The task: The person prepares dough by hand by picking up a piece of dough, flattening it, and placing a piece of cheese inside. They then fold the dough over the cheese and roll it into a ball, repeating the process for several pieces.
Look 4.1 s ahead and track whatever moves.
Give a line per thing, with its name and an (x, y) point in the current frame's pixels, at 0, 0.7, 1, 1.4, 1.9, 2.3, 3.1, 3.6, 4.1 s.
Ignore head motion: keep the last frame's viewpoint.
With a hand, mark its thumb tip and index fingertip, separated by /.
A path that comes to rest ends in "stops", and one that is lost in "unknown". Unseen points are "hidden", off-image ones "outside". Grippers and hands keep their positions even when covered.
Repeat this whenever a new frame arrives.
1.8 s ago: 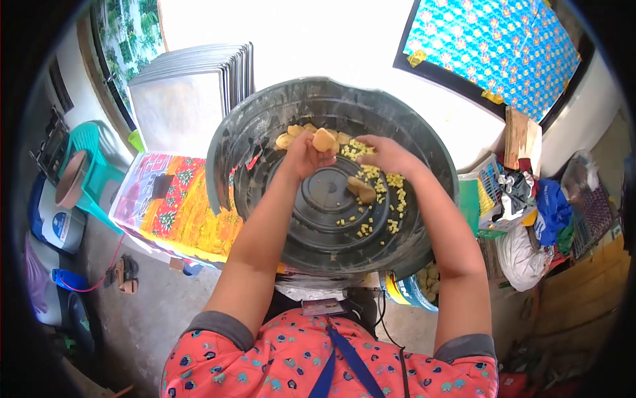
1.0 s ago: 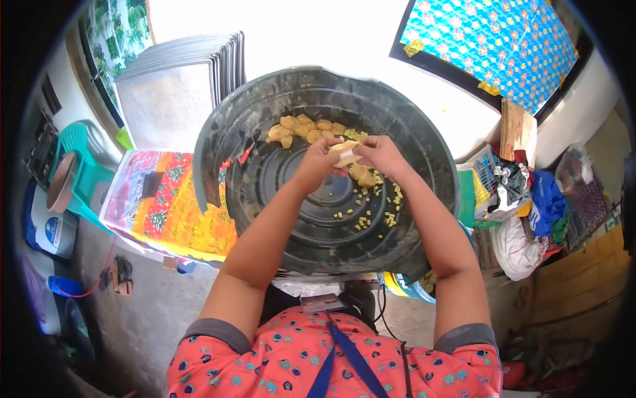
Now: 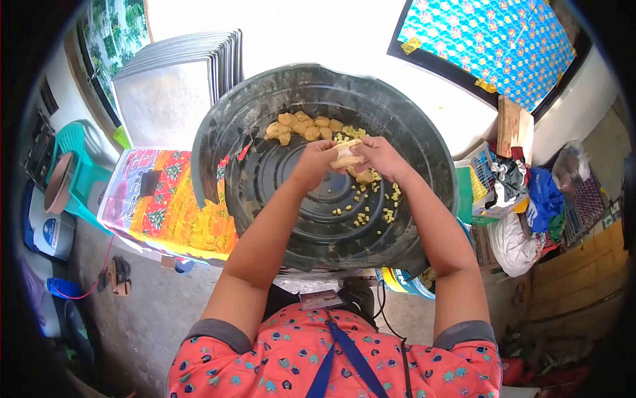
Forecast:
tan dough piece: (347, 153) (340, 159) (324, 160) (327, 161) (324, 162) (324, 162) (328, 167) (334, 169) (336, 167)
small yellow cheese cube: hidden hidden hidden hidden hidden hidden (376, 169) (362, 156) (344, 161)
left hand: (342, 151)/(345, 149) (334, 154)/(339, 152) (319, 155)/(321, 153) (320, 154)/(324, 154) (317, 155)/(321, 157) (317, 156)/(320, 157) (322, 159)/(325, 160) (328, 161)/(333, 163) (339, 164)/(339, 159)
right hand: (353, 147)/(350, 153) (363, 157)/(363, 159) (386, 192)/(386, 191) (381, 185)/(381, 182) (394, 191)/(393, 188) (395, 202)/(394, 198) (380, 168)/(377, 166) (366, 159)/(364, 152) (351, 158)/(347, 155)

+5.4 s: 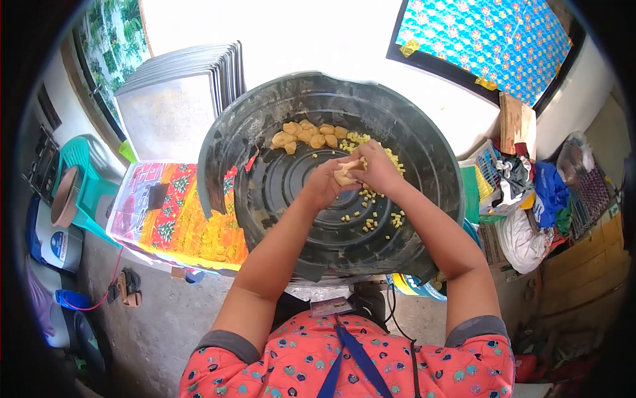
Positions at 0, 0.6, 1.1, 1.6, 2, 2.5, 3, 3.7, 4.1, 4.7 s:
tan dough piece: (346, 173) (352, 160) (348, 170) (346, 170) (342, 167) (348, 160) (348, 160) (345, 166) (351, 178) (348, 173)
left hand: (340, 163)/(355, 160) (345, 160)/(350, 154) (344, 161)/(349, 157) (349, 169)/(345, 165) (341, 165)/(341, 160) (346, 162)/(348, 155) (346, 157)/(349, 156) (338, 156)/(345, 155) (348, 161)/(355, 163) (343, 157)/(353, 155)

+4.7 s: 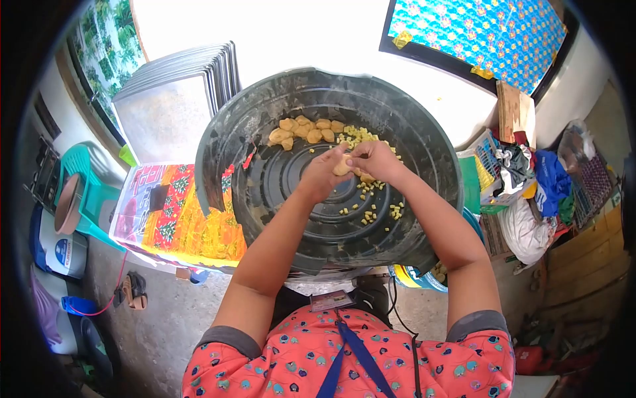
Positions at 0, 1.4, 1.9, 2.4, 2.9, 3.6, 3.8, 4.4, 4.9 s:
tan dough piece: (343, 165) (350, 165) (352, 152) (350, 150) (355, 153) (354, 153) (350, 152) (346, 156) (344, 148)
left hand: (337, 150)/(347, 148) (342, 154)/(346, 157) (342, 152)/(345, 146) (347, 154)/(347, 144) (342, 150)/(345, 143) (345, 151)/(349, 150) (338, 152)/(346, 152) (336, 150)/(349, 150) (352, 156)/(356, 149)
right hand: (350, 162)/(351, 160) (349, 156)/(348, 157) (358, 143)/(354, 137) (360, 148)/(353, 139) (363, 148)/(354, 138) (359, 159)/(352, 144) (360, 156)/(350, 138) (349, 167)/(359, 160) (353, 157)/(350, 146)

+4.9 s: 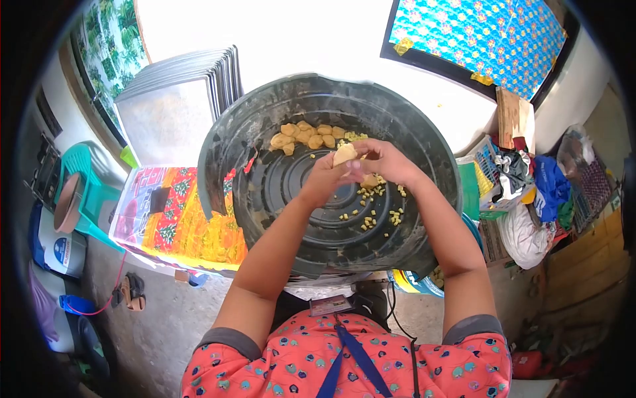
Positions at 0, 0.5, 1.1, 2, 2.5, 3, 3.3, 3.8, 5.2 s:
tan dough piece: (345, 154) (349, 162) (341, 162) (350, 156) (356, 164) (357, 163) (360, 167) (361, 166) hidden
left hand: (353, 163)/(357, 156) (351, 164)/(358, 158) (327, 148)/(341, 148) (351, 163)/(348, 155) (345, 157)/(355, 162) (354, 168)/(355, 157) (355, 171)/(358, 151) (354, 168)/(353, 149) (352, 184)/(355, 170)
right hand: (354, 163)/(351, 152) (349, 173)/(351, 153) (349, 157)/(342, 159) (357, 149)/(353, 151) (356, 153)/(356, 156) (362, 145)/(354, 153) (363, 150)/(354, 168) (362, 159)/(357, 163) (414, 149)/(418, 141)

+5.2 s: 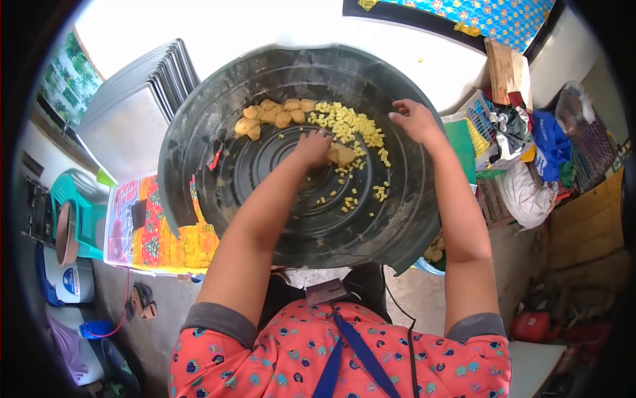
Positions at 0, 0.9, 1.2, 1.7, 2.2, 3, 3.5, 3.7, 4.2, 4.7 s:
tan dough piece: (338, 153) (298, 138) (299, 142) (305, 150) (299, 146) (283, 146) (274, 140) (281, 142) stops
left hand: (326, 162)/(328, 146) (295, 139)/(295, 129) (300, 146)/(300, 135) (295, 150)/(303, 135) (292, 147)/(297, 135) (277, 146)/(280, 136) (274, 138)/(277, 127) (278, 140)/(283, 129) (280, 143)/(280, 128) (274, 139)/(278, 122)
right hand: (390, 116)/(396, 105) (304, 142)/(308, 126) (302, 153)/(305, 148) (313, 145)/(310, 143) (326, 127)/(321, 125) (373, 137)/(374, 131) (280, 142)/(283, 136) (288, 145)/(291, 135) (283, 148)/(282, 137) (283, 145)/(286, 125)

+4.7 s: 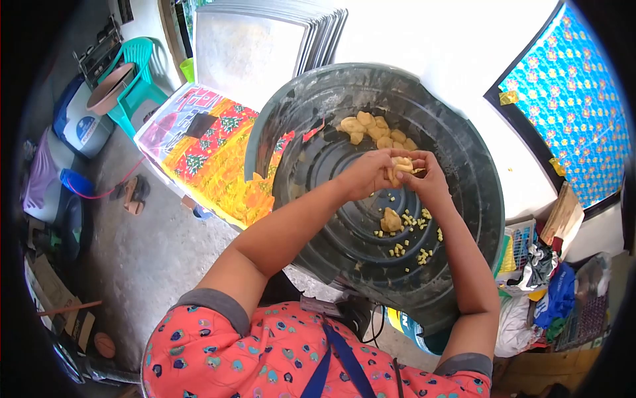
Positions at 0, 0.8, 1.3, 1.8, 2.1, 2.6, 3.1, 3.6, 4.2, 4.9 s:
tan dough piece: (400, 168) (398, 165) (405, 166) (397, 156) (405, 159) (408, 164) (415, 168) (412, 168) (409, 176) (419, 177)
left hand: (400, 165)/(407, 153) (395, 154)/(405, 147) (406, 174)/(415, 158) (383, 131)/(403, 134) (400, 152)/(406, 151) (405, 174)/(412, 171) (402, 173)/(417, 157) (403, 169)/(413, 166) (404, 173)/(409, 169) (412, 190)/(414, 176)
right hand: (400, 174)/(409, 159) (399, 175)/(404, 155) (406, 172)/(403, 166) (405, 165)/(409, 154) (410, 167)/(413, 152) (407, 174)/(411, 159) (409, 176)/(416, 157) (423, 174)/(422, 163) (419, 176)/(419, 169) (426, 172)/(423, 168)

